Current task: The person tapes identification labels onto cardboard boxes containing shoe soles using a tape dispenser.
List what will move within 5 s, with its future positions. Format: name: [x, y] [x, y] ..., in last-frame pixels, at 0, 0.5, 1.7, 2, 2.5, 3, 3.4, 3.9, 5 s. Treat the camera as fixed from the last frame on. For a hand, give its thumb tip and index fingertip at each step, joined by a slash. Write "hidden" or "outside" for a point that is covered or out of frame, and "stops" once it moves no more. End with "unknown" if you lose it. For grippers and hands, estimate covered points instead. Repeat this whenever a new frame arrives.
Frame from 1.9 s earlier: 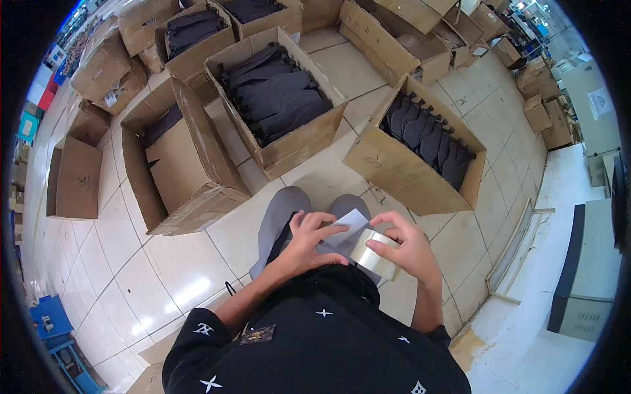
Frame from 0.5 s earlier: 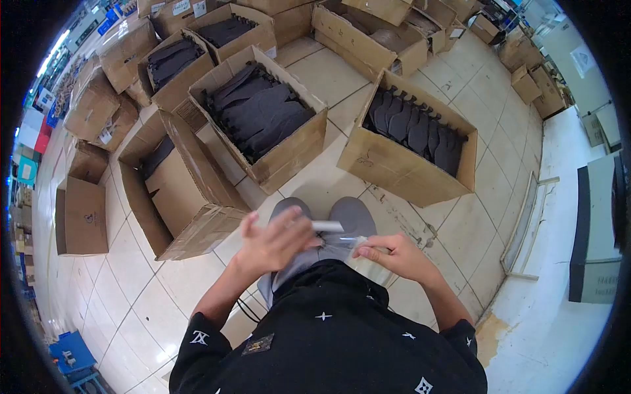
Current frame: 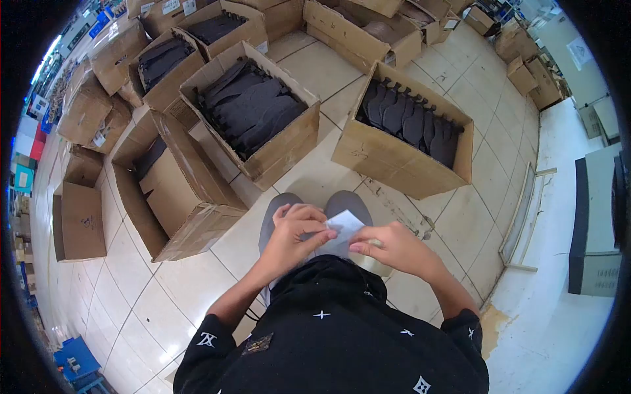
roll of clear packing tape: [373, 252] [371, 256] [363, 280] [368, 270] [383, 247] [398, 227] stops
white paper label: [343, 227] [334, 231] [416, 205] [387, 201] [349, 204] [347, 203] [343, 198] [344, 201] [343, 204]
left hand: [331, 239]/[331, 234] [321, 244]/[318, 239] [395, 241]/[400, 219] [380, 222]/[384, 209] [348, 218]/[361, 209] [340, 215]/[355, 208] [337, 216]/[350, 205] [332, 236]/[349, 204] [341, 224]/[345, 191]
right hand: [356, 255]/[357, 242] [364, 271]/[361, 233] [338, 282]/[336, 275] [343, 269]/[345, 260] [352, 240]/[361, 236] [363, 219]/[370, 216] [362, 216]/[371, 213] [364, 213]/[369, 205] [362, 215]/[368, 207]

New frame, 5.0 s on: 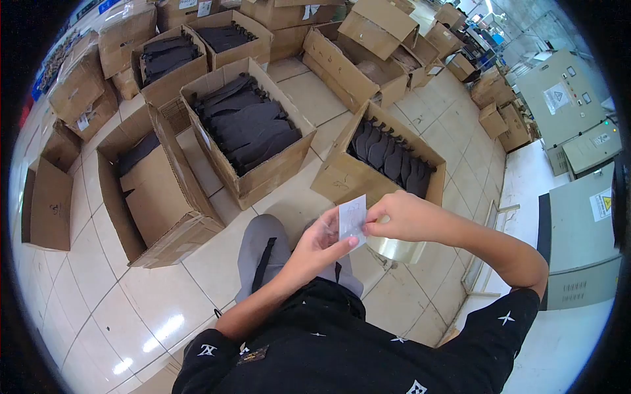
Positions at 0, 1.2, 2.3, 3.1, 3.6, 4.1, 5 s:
roll of clear packing tape: [396, 241] [352, 288] [445, 249] [483, 268] [471, 259] [492, 291] [402, 290]
white paper label: [352, 223] [315, 257] [295, 298] [293, 354] [328, 228] [345, 322] [377, 215]
left hand: [352, 239]/[353, 211] [308, 257]/[310, 259] [280, 294]/[287, 286] [255, 351]/[282, 356] [300, 212]/[303, 217] [292, 323]/[318, 324] [370, 216]/[370, 211]
right hand: [369, 232]/[370, 227] [368, 308]/[363, 288] [432, 285]/[453, 265] [463, 314]/[468, 309] [464, 287]/[453, 280] [478, 340]/[477, 331] [401, 278]/[401, 280]

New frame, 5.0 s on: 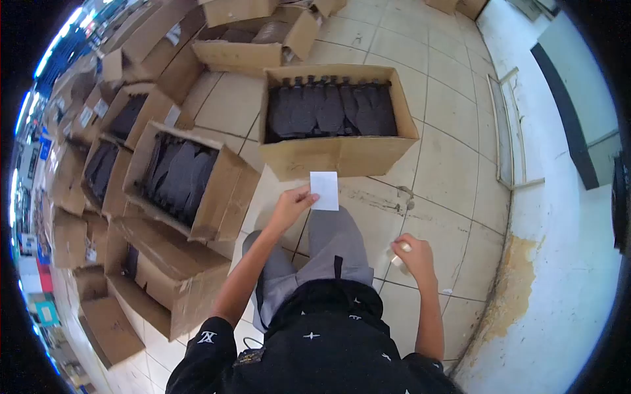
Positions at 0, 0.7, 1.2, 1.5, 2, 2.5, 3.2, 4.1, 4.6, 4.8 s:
roll of clear packing tape: [402, 256] [375, 213] [371, 191] [371, 195] [360, 170] [361, 173] [365, 214] [309, 161] [297, 159] [347, 161]
white paper label: [324, 190] [339, 187] [331, 164] [326, 153] [326, 149] stops
left hand: [316, 198]/[317, 189] [332, 189]/[339, 184] [326, 168]/[326, 169] [320, 157]/[321, 157] [313, 152]/[315, 155] [329, 166]/[330, 161] [305, 155]/[295, 153] [270, 149]/[275, 141] [262, 150]/[270, 140] [264, 150]/[273, 139]
right hand: [394, 243]/[398, 243] [363, 210]/[363, 206] [359, 181]/[364, 184] [354, 185]/[360, 187] [342, 157]/[347, 158] [345, 162]/[349, 162] [355, 204]/[359, 205] [322, 184]/[315, 184] [308, 182]/[299, 182] [336, 180]/[329, 177]

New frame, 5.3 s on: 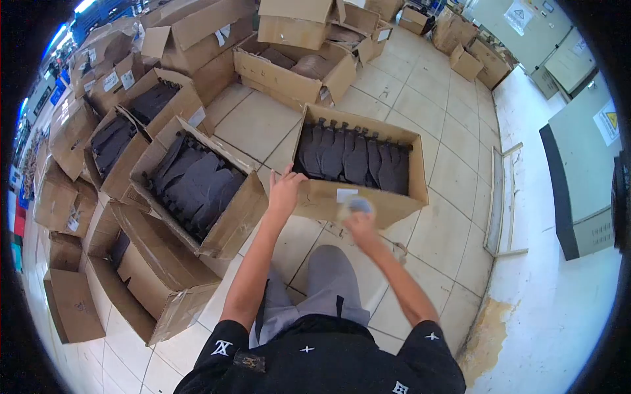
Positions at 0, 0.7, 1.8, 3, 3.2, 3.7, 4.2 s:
roll of clear packing tape: [356, 212] [438, 231] [366, 250] [314, 244] [318, 241] [320, 237] [324, 240]
white paper label: [347, 195] [347, 195] [347, 195] [347, 195] [347, 195] [229, 90] hidden
cardboard box with a neat row of dark soles: [357, 165] [353, 159] [249, 95] [249, 95] [249, 95] [262, 91] [289, 113]
left hand: [294, 187]/[305, 180] [353, 206]/[366, 185] [249, 290]/[240, 276] [283, 216]/[282, 207] [279, 128]/[274, 120] [265, 118]/[260, 115] [272, 145]/[268, 142]
right hand: [350, 229]/[346, 223] [440, 226]/[441, 226] [375, 245]/[372, 241] [309, 258]/[306, 256] [311, 257]/[308, 254] [313, 254]/[308, 246] [312, 256]/[309, 248]

